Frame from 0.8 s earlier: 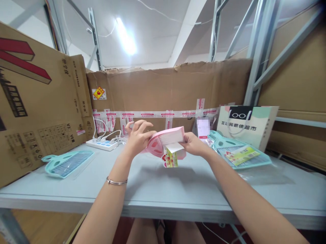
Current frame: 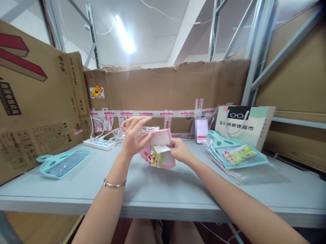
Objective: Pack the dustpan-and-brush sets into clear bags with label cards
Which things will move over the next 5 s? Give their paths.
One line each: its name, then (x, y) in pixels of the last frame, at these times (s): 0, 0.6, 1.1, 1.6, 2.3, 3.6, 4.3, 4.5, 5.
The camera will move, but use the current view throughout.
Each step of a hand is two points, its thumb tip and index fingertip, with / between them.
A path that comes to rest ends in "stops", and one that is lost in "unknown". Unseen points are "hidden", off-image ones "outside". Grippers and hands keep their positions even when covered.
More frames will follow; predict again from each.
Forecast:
pink dustpan: (159, 150) (167, 136) (161, 139) (161, 150) (158, 148) (159, 147) (161, 146) (162, 145) (160, 151)
pink brush with white bristles: (158, 140) (167, 134) (161, 137) (161, 148) (158, 146) (159, 146) (161, 145) (162, 144) (160, 149)
clear plastic bag: (143, 140) (161, 124) (159, 127) (160, 142) (159, 143) (159, 146) (161, 145) (162, 145) (160, 151)
colorful label card: (157, 157) (167, 137) (164, 140) (162, 149) (159, 146) (159, 146) (161, 145) (162, 144) (162, 154)
left hand: (151, 130)/(150, 122) (165, 136)/(163, 136) (160, 140)/(157, 135) (155, 147)/(153, 147) (145, 143)/(148, 141) (146, 149)/(144, 146) (151, 152)/(148, 145) (152, 154)/(152, 146) (155, 164)/(155, 161)
right hand: (160, 148)/(160, 147) (170, 138)/(172, 136) (170, 137)/(170, 136) (169, 148)/(167, 146) (169, 148)/(168, 148) (169, 156)/(166, 147) (171, 146)/(176, 141) (172, 145)/(176, 139) (163, 158)/(159, 153)

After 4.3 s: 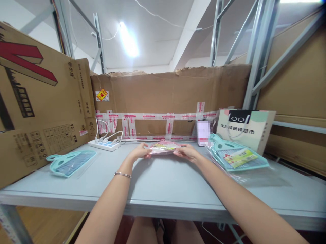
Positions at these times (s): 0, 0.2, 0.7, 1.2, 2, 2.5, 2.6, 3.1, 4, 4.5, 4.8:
pink dustpan: (163, 148) (165, 147) (163, 153) (166, 157) (167, 158) (169, 156) (169, 155) (165, 148) (161, 151) (160, 144) (168, 144)
pink brush with white bristles: (163, 147) (165, 146) (163, 151) (166, 154) (167, 155) (169, 154) (169, 153) (165, 146) (161, 148) (160, 143) (168, 143)
clear plastic bag: (163, 147) (165, 147) (163, 153) (166, 157) (167, 158) (169, 156) (169, 155) (165, 149) (161, 152) (162, 144) (164, 143)
colorful label card: (164, 147) (165, 146) (165, 156) (165, 157) (168, 159) (170, 156) (169, 155) (166, 149) (162, 152) (163, 143) (169, 143)
left hand: (154, 154)/(151, 147) (155, 156)/(155, 148) (158, 166)/(158, 163) (155, 167)/(154, 165) (154, 162)/(154, 162) (163, 157)/(155, 155) (164, 163)/(157, 155) (152, 159)/(150, 157) (155, 142)/(152, 144) (159, 142)/(154, 138) (156, 139)/(155, 140)
right hand: (174, 149)/(178, 144) (174, 148)/(179, 142) (166, 160)/(161, 155) (179, 163)/(178, 164) (176, 161)/(181, 163) (180, 161)/(183, 151) (180, 161)/(182, 153) (175, 155)/(174, 149) (171, 151)/(174, 144) (169, 146)/(173, 144) (174, 143)/(177, 142)

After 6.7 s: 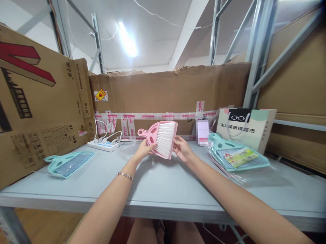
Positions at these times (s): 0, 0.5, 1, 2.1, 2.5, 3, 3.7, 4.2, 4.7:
pink dustpan: (162, 139) (162, 142) (182, 140) (156, 157) (156, 158) (157, 156) (132, 151) (132, 151) (129, 148)
pink brush with white bristles: (161, 138) (160, 141) (138, 127) (159, 140) (158, 142) (170, 133) (157, 153) (155, 154) (153, 154)
clear plastic bag: (133, 152) (133, 152) (133, 152) (130, 153) (109, 133) (86, 154) stops
left hand: (157, 143)/(153, 141) (149, 142)/(153, 139) (142, 138)/(138, 141) (133, 151)/(128, 149) (101, 135)/(101, 133) (131, 142)/(130, 138) (132, 156)/(131, 156) (165, 171)/(165, 165) (139, 162)/(136, 165)
right hand: (172, 139)/(175, 138) (172, 140)/(174, 138) (187, 133)/(185, 134) (163, 137)/(164, 138) (162, 137)/(164, 139) (174, 132)/(175, 134) (164, 150)/(165, 142) (165, 145)/(164, 142) (158, 156)/(159, 155)

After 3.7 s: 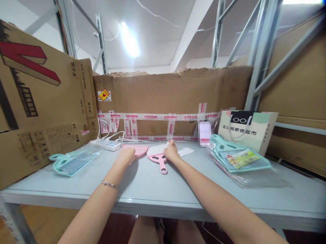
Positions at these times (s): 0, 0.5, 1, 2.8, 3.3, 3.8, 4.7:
pink brush with white bristles: (159, 154) (162, 154) (160, 154) (166, 156) stops
teal dustpan: (241, 157) (241, 157) (241, 157) (225, 155) (183, 126) (152, 130) (157, 133)
teal brush with blue bristles: hidden hidden (241, 157) (224, 158) (184, 127) (154, 131) (159, 135)
clear plastic bag: hidden hidden (248, 162) (231, 160) (186, 131) (152, 135) (99, 144)
left hand: (135, 156)/(134, 155) (168, 171)/(168, 166) (142, 162)/(139, 165) (219, 149)/(204, 143) (175, 122)/(169, 123) (139, 129)/(138, 126) unknown
right hand: (166, 150)/(167, 143) (168, 146)/(167, 143) (161, 157)/(161, 156) (161, 149)/(155, 147) unknown

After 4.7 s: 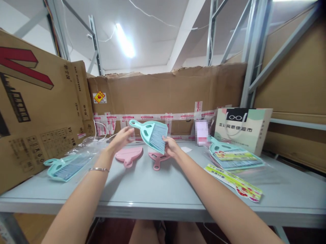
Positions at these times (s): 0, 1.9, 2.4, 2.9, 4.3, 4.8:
teal dustpan: (154, 135) (132, 152) stops
teal brush with blue bristles: (155, 136) hidden (162, 158) (160, 154) stops
colorful label card: (234, 183) (234, 183) (214, 168) (177, 155) stops
teal dustpan: (235, 156) (235, 156) (235, 156) (239, 158) (162, 134) (179, 133)
teal brush with blue bristles: (236, 159) (236, 159) (236, 159) (241, 160) (163, 135) (180, 134)
clear plastic bag: (244, 166) (244, 166) (244, 166) (249, 167) (160, 134) (119, 129)
colorful label card: (235, 156) (235, 156) (235, 156) (241, 157) (168, 137) (179, 136)

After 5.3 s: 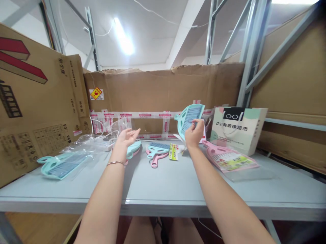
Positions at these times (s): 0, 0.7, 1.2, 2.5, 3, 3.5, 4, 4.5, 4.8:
teal dustpan: (190, 121) (159, 131) (133, 126) (132, 143) stops
teal brush with blue bristles: (191, 119) (160, 130) (171, 119) (165, 145) (157, 147) stops
bagged pink dustpan-and-brush set with label: (230, 158) (230, 158) (230, 158) (230, 158) (232, 159) (191, 127) (152, 129) (154, 131) (155, 131)
left hand: (134, 132)/(133, 129) (150, 126)/(149, 119) (135, 121)/(129, 119) unknown
right hand: (194, 126)/(192, 122) (167, 129)/(171, 124) (168, 131)/(164, 127) (154, 148)/(147, 147) (156, 147)/(148, 146) (158, 143)/(153, 142) (163, 134)/(163, 134) (163, 134)/(168, 132) (162, 134)/(165, 130)

